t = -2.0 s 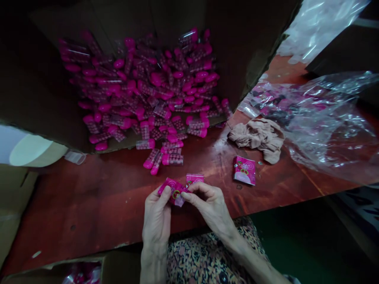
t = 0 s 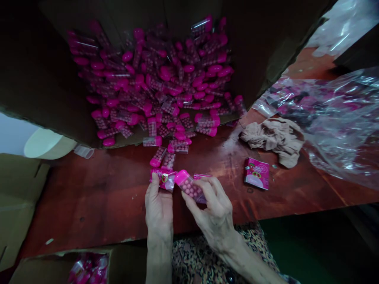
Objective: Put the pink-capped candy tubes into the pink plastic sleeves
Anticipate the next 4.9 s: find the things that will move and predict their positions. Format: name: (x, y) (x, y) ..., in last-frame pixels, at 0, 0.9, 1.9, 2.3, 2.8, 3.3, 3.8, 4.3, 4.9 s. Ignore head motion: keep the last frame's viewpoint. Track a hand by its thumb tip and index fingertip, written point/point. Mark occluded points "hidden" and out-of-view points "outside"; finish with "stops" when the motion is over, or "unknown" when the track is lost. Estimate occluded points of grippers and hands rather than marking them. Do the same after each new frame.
pink printed plastic sleeve: (163, 181) (162, 182) (167, 175) (172, 171) (178, 169) (175, 171) (173, 172) (190, 178) (92, 232)
pink-capped candy tube: (189, 185) (187, 188) (186, 188) (189, 185) (192, 185) (190, 182) (183, 180) (192, 180) (95, 232)
left hand: (156, 171)/(161, 169) (154, 173)/(161, 171) (178, 176)/(171, 171) (177, 176)/(181, 173) (187, 177)/(188, 179) (180, 177)/(185, 177) (181, 176)/(184, 177) (195, 185)/(199, 185) (113, 232)/(117, 229)
right hand: (191, 190)/(191, 186) (189, 194)/(190, 189) (188, 194)/(189, 187) (193, 192)/(192, 184) (193, 190)/(192, 181) (190, 188)/(190, 179) (186, 192)/(188, 172) (191, 190)/(194, 175) (233, 152)/(237, 138)

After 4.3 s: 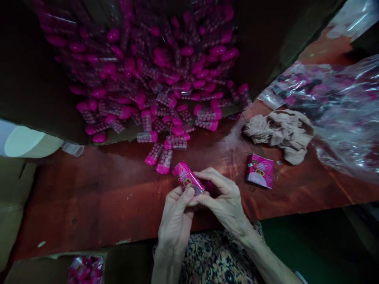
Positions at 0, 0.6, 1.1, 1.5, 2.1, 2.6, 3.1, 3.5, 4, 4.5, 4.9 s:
pink printed plastic sleeve: (188, 179) (80, 241) hidden hidden hidden hidden hidden hidden hidden hidden hidden
pink-capped candy tube: (190, 182) (82, 242) hidden hidden hidden hidden hidden hidden hidden hidden hidden
pink printed plastic sleeve: (202, 184) (202, 184) (202, 184) (201, 194) (189, 202) (176, 205) (149, 194) (135, 187) (125, 179) (128, 178) (122, 181)
pink-capped candy tube: (165, 161) (165, 161) (165, 161) (165, 161) (165, 161) (165, 161) (165, 161) (164, 169) (168, 181) (165, 183) (165, 185)
left hand: (193, 187)/(198, 187) (104, 240)/(109, 235) (109, 222)/(117, 216) (168, 202)/(168, 198) (185, 188)/(185, 187) (173, 190)/(170, 189) (155, 183)/(153, 181) (139, 179)/(134, 176) (131, 169)/(130, 166) (137, 167)/(141, 164) (138, 168)/(140, 167)
right hand: (189, 193)/(192, 176) (236, 149)/(240, 133) unknown

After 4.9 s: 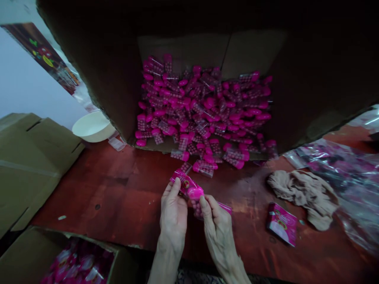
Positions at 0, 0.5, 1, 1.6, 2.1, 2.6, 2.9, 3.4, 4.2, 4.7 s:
pink printed plastic sleeve: (183, 183) (188, 181) (192, 181) (203, 179) (198, 179) (200, 179) (199, 178) (198, 180) (198, 197) hidden
pink-capped candy tube: (198, 201) (205, 201) (209, 205) (210, 202) (206, 200) (209, 199) (206, 197) (205, 198) (200, 200) hidden
left hand: (179, 178)/(180, 177) (196, 185)/(189, 176) (202, 186)/(201, 185) (208, 187)/(213, 187) (200, 184)/(206, 184) (205, 188)/(208, 186) (201, 188)/(207, 186) (203, 191)/(209, 192) (196, 206)/(199, 208) unknown
right hand: (204, 199)/(197, 206) (211, 201)/(202, 199) (212, 198)/(206, 208) (216, 200)/(209, 199) (207, 205)/(202, 207) (211, 206)/(205, 207) (208, 201)/(203, 208) (208, 206)/(201, 213) (214, 212)/(212, 225) (295, 179)/(292, 178)

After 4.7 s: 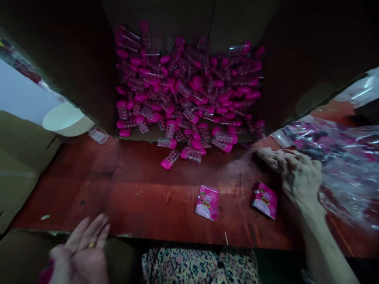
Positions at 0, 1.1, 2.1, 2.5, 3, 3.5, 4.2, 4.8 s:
pink printed plastic sleeve: (207, 203) (200, 192) (191, 178) (187, 175) (191, 177) (190, 183) (184, 184) (174, 172)
right hand: (281, 158)/(279, 157) (211, 197)/(213, 186) (218, 179)/(208, 181) (209, 179)/(207, 174) (216, 177)/(213, 181) (213, 181)/(212, 184) (209, 167)/(202, 171) (220, 149)/(212, 149)

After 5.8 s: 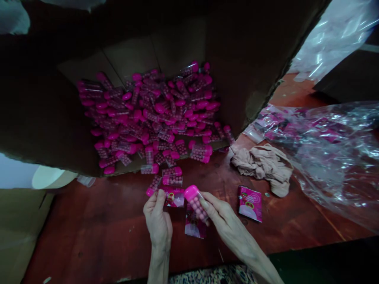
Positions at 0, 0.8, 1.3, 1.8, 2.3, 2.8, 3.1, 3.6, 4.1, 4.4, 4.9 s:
pink printed plastic sleeve: (174, 197) (180, 200) (177, 190) (183, 183) (183, 186) (185, 183) (186, 183) (185, 189) (187, 192) (161, 199) hidden
pink-capped candy tube: (197, 204) (197, 212) (197, 205) (195, 205) (193, 201) (192, 200) (194, 199) (188, 195) (189, 195) (163, 202) hidden
left hand: (162, 190)/(164, 195) (174, 188)/(171, 191) (184, 191)/(176, 184) (186, 190)/(187, 190) (190, 193)/(189, 191) (187, 189)/(191, 191) (187, 190)/(194, 194) (189, 198)/(192, 200) (193, 200)/(198, 195) (164, 207)/(167, 205) (94, 264)/(107, 252)
right hand: (201, 199)/(189, 202) (204, 210)/(195, 201) (205, 202)/(192, 199) (200, 203)/(190, 198) (198, 205)/(189, 195) (194, 205)/(187, 198) (196, 205)/(189, 201) (191, 204)/(187, 206) (187, 202)/(190, 203) (217, 191)/(218, 182) (248, 170)/(247, 163)

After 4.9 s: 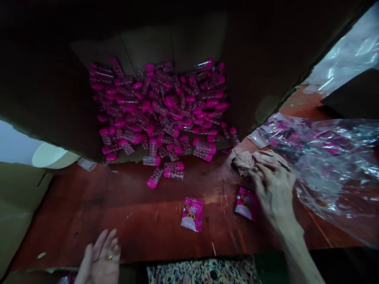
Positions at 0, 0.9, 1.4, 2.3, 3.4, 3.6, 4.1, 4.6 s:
pink printed plastic sleeve: (192, 214) (193, 202) (208, 196) (199, 198) (165, 197) (155, 194) (154, 190) (156, 186)
pink printed plastic sleeve: hidden hidden (189, 208) (188, 217) stops
pair of pink-capped candy tubes: (174, 170) (174, 170) (174, 170) (174, 170) (174, 170) (173, 169) (174, 173) (185, 186)
left hand: (93, 244)/(105, 234) (189, 202)/(191, 200) (190, 201)/(190, 201) (197, 195)/(199, 195) (164, 190)/(162, 191) (153, 188)/(151, 185) (149, 185)/(148, 183) (151, 182)/(150, 181)
right hand: (251, 171)/(251, 166) (197, 205)/(196, 193) (212, 193)/(208, 197) (199, 200)/(196, 203) (175, 199)/(171, 196) (171, 184)/(167, 173) (170, 176)/(168, 170) (188, 192)/(185, 186)

